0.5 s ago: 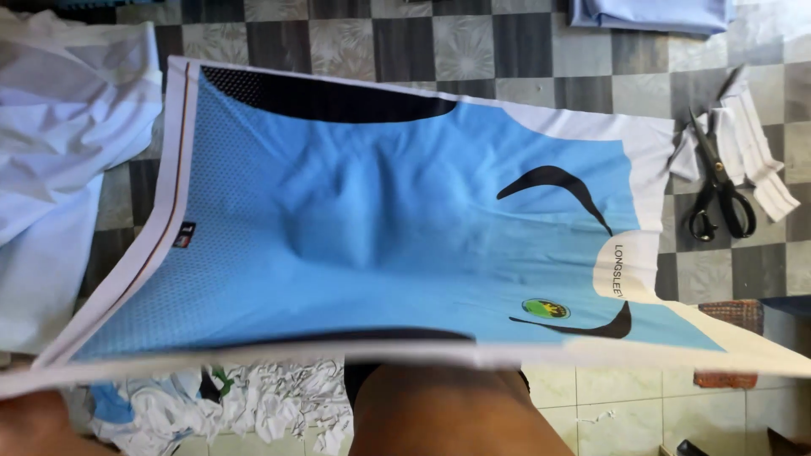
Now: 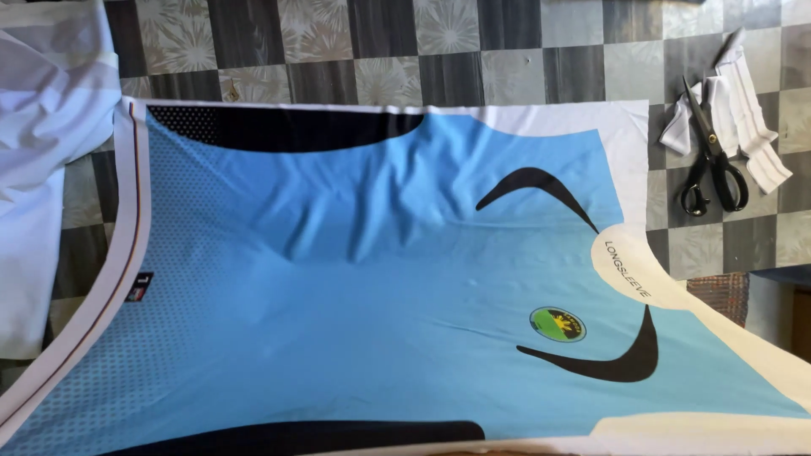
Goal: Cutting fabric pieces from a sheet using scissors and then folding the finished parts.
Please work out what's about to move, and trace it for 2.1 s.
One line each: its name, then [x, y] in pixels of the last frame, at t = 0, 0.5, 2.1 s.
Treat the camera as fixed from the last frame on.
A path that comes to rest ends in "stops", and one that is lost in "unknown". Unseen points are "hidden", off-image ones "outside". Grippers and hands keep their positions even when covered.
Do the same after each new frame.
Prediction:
blue and white printed jersey panel: hidden [391, 253] [377, 223]

